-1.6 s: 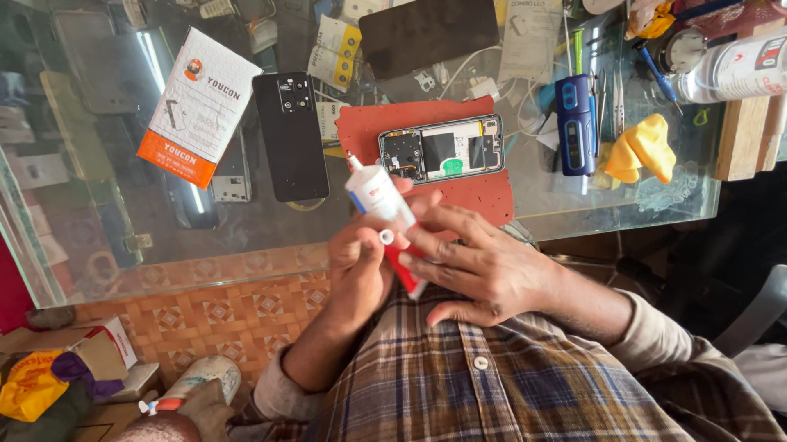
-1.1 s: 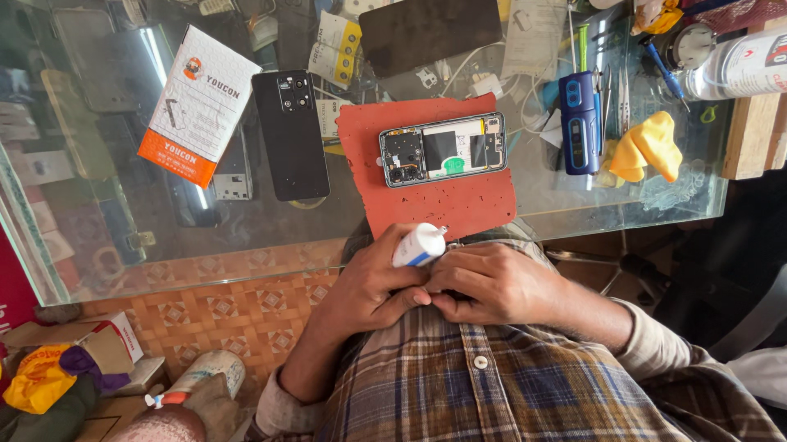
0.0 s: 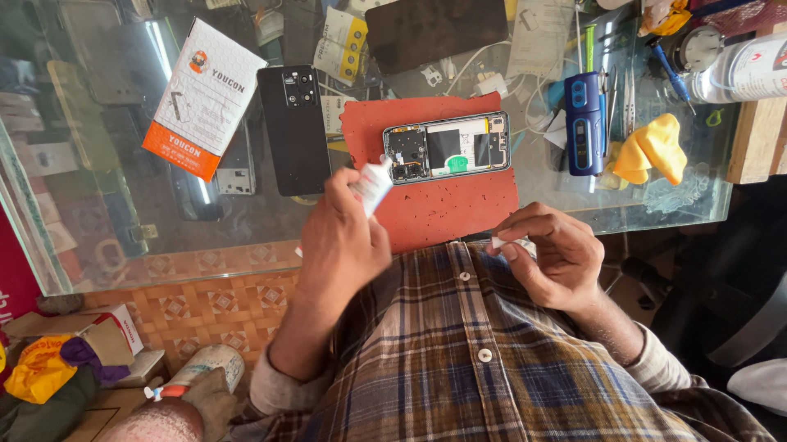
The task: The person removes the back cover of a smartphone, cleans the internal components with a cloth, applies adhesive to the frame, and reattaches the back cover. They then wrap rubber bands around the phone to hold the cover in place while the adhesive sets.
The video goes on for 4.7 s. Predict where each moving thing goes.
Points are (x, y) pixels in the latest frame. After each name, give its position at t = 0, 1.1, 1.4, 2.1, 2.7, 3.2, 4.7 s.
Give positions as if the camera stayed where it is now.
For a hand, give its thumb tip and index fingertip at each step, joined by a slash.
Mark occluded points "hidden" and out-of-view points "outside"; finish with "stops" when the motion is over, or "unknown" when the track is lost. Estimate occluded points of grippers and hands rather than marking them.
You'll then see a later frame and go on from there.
white and red adhesive tube: (362, 198) (396, 167) (400, 161) (401, 170) (401, 182) (404, 189) (443, 253)
small white tube cap: (497, 243) (507, 239) (509, 239) (512, 239) (512, 239) (513, 239) (535, 255)
left hand: (377, 212)/(356, 169) (389, 190)/(399, 142) (385, 183)/(400, 139) (382, 192)/(399, 148) (383, 203)/(399, 159) (385, 211)/(401, 169) (441, 260)/(447, 222)
right hand: (506, 243)/(505, 234) (514, 240)/(510, 231) (515, 238)/(512, 230) (515, 239)/(513, 232) (514, 240)/(512, 230) (517, 238)/(514, 230) (528, 255)/(524, 248)

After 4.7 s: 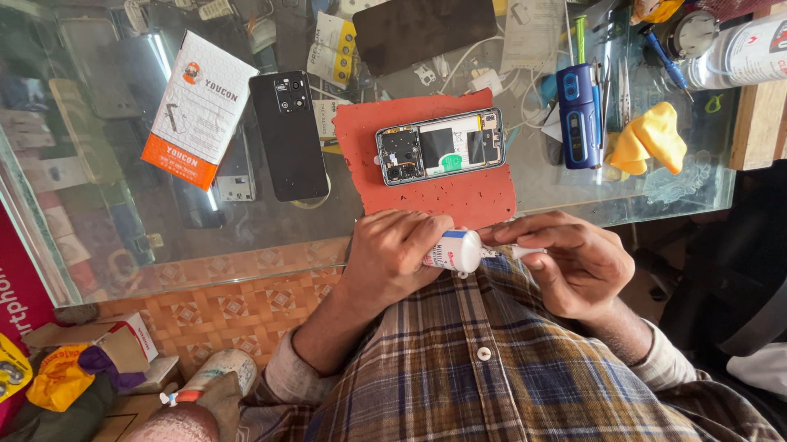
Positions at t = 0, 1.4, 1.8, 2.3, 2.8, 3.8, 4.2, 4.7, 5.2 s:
white and red adhesive tube: (441, 252) (444, 241) (437, 221) (203, 197) (197, 211) stops
small white tube cap: (528, 252) (496, 240) hidden hidden hidden (216, 150) stops
turquoise phone back cover with black inner side: (288, 135) (288, 135) (288, 135) (288, 135) (296, 127) (390, 163) (386, 159) (367, 156) (392, 162)
left hand: (442, 259)/(446, 221) (436, 243)/(439, 220) (424, 211)/(419, 205) (257, 166)/(192, 158) (337, 140)/(247, 111) (392, 176)/(374, 149) (386, 173)/(365, 144) (370, 162)/(353, 146) (390, 172)/(369, 136)
right hand: (527, 251)/(523, 243) (479, 255)/(485, 225) (474, 205)/(473, 227) (515, 168)/(494, 187) (498, 187)/(486, 199) (452, 197)/(460, 171) (447, 203)/(458, 194) (468, 205)/(453, 178) (496, 190)/(504, 189)

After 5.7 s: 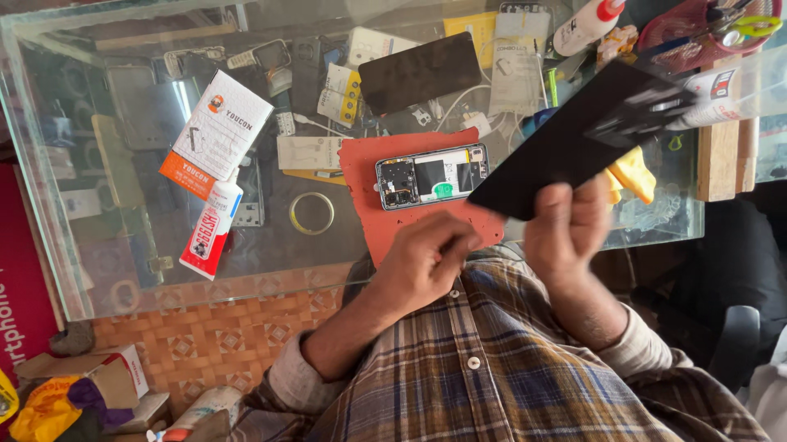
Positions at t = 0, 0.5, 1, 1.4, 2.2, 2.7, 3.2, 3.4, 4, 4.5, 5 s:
turquoise phone back cover with black inner side: (578, 138) (435, 234) (456, 165) (433, 182) (432, 182) (432, 182) (442, 181) (441, 182) (439, 181) (435, 170) (437, 218)
smartphone body: (432, 177) (432, 177) (432, 177) (432, 177) (432, 177) (432, 177) (440, 177) (441, 177) (439, 176) (436, 168) (453, 215)
left hand: (472, 241)/(471, 238) (405, 229)/(404, 216) (340, 185)/(356, 176) (405, 230)/(358, 163) (400, 216)/(363, 158) (400, 213)/(397, 190) (405, 219)/(406, 182) (401, 212)/(423, 182) (404, 206)/(417, 179) (424, 187)/(437, 158) (428, 234)/(438, 210)
right hand: (552, 184)/(553, 167) (465, 238)/(457, 223) (496, 215)/(472, 174) (456, 212)/(429, 181) (451, 216)/(426, 185) (451, 213)/(426, 184) (513, 178)/(508, 150) (495, 213)/(484, 185) (467, 213)/(466, 181) (481, 199)/(459, 173) (458, 224)/(463, 200)

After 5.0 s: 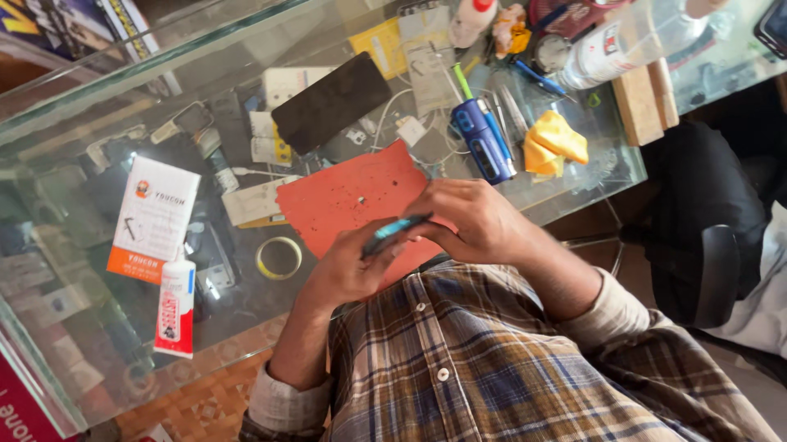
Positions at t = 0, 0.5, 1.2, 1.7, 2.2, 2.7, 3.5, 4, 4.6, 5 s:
smartphone body: (396, 235) (358, 206) (369, 195) (361, 194) (367, 196) (361, 216) (369, 212) (365, 203) (360, 209) (314, 228)
bunch of green rubber bands: hidden hidden hidden hidden hidden (428, 186) (395, 167) (380, 168) stops
left hand: (396, 246)/(399, 219) (361, 200)/(374, 186) (370, 188)/(382, 170) (359, 186)/(371, 164) (367, 188)/(381, 168) (350, 211)/(377, 187) (366, 211)/(396, 174) (371, 190)/(388, 168) (364, 204)/(386, 176) (277, 220)/(344, 204)
right hand: (415, 233)/(412, 210) (524, 174)/(532, 172) (528, 113)/(536, 112) (529, 109)/(535, 108) (517, 213)/(522, 202) (447, 184)/(448, 164) (429, 154)/(426, 148) (434, 142)/(436, 144) (403, 178)/(405, 171) (555, 123)/(547, 147)

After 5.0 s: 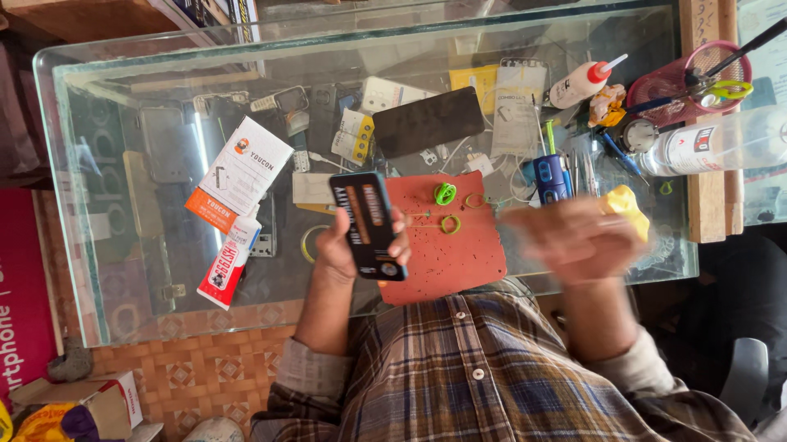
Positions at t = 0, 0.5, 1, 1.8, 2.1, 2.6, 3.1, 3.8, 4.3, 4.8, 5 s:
smartphone body: (368, 227) (425, 213) (432, 215) (430, 227) (420, 215) (433, 223) (433, 226) (432, 212) (439, 210) (433, 217) (436, 237)
thin green rubber band: (463, 213) (477, 201) (469, 194) (479, 207) (488, 230) (485, 210) (507, 211) (490, 200) (485, 195) (492, 197) (517, 194)
left hand: (335, 210)/(398, 214) (392, 194)/(440, 166) (406, 207)/(444, 171) (385, 194)/(444, 192) (373, 182)/(443, 174) (389, 191)/(451, 187) (396, 187)/(459, 192) (381, 190)/(441, 170) (401, 205)/(448, 176) (384, 199)/(450, 185) (420, 216)/(445, 210)
right hand: (624, 199)/(611, 218) (432, 257)/(464, 184) (429, 248)/(458, 179) (477, 256)/(464, 230) (479, 256)/(477, 245) (475, 254)/(462, 216) (489, 239)/(487, 226) (441, 264)/(476, 191) (435, 252)/(473, 192) (494, 218)/(479, 184) (484, 223)/(498, 169)

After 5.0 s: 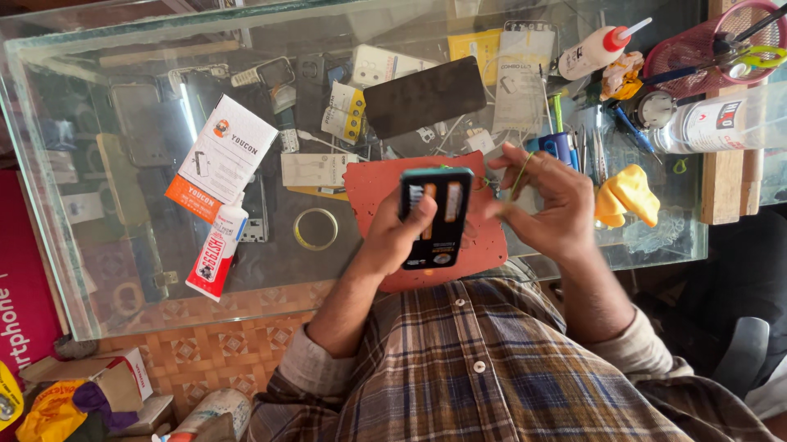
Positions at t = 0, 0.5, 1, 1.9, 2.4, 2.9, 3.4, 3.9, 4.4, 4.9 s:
smartphone body: (434, 219) (462, 227) (438, 215) (470, 231) (440, 224) (441, 219) (379, 195) (420, 221) (408, 228) (458, 226)
thin green rubber band: (520, 173) (494, 207) (450, 219) (459, 230) (448, 190) (449, 183) (370, 155) (424, 191) (411, 204) hidden
thin yellow-green rubber band: (473, 183) (473, 183) (473, 183) (473, 183) hidden hidden hidden (473, 202) (481, 205) (476, 199)
left hand: (418, 198)/(443, 190) (456, 241)/(467, 226) (434, 216)/(443, 213) (468, 241)/(464, 241) (402, 193)/(456, 201) (404, 175)/(461, 195) (315, 162)/(396, 157) (395, 213)/(451, 202) (356, 207)/(433, 218) (464, 236)/(461, 233)
right hand: (484, 204)/(500, 147) (476, 226)/(479, 208) (509, 208)/(516, 207) (481, 247)/(471, 216) (499, 181)/(504, 175) (495, 174)/(497, 165) (480, 202)/(480, 190) (481, 201)/(480, 204) (536, 215)/(520, 193) (474, 230)/(468, 209)

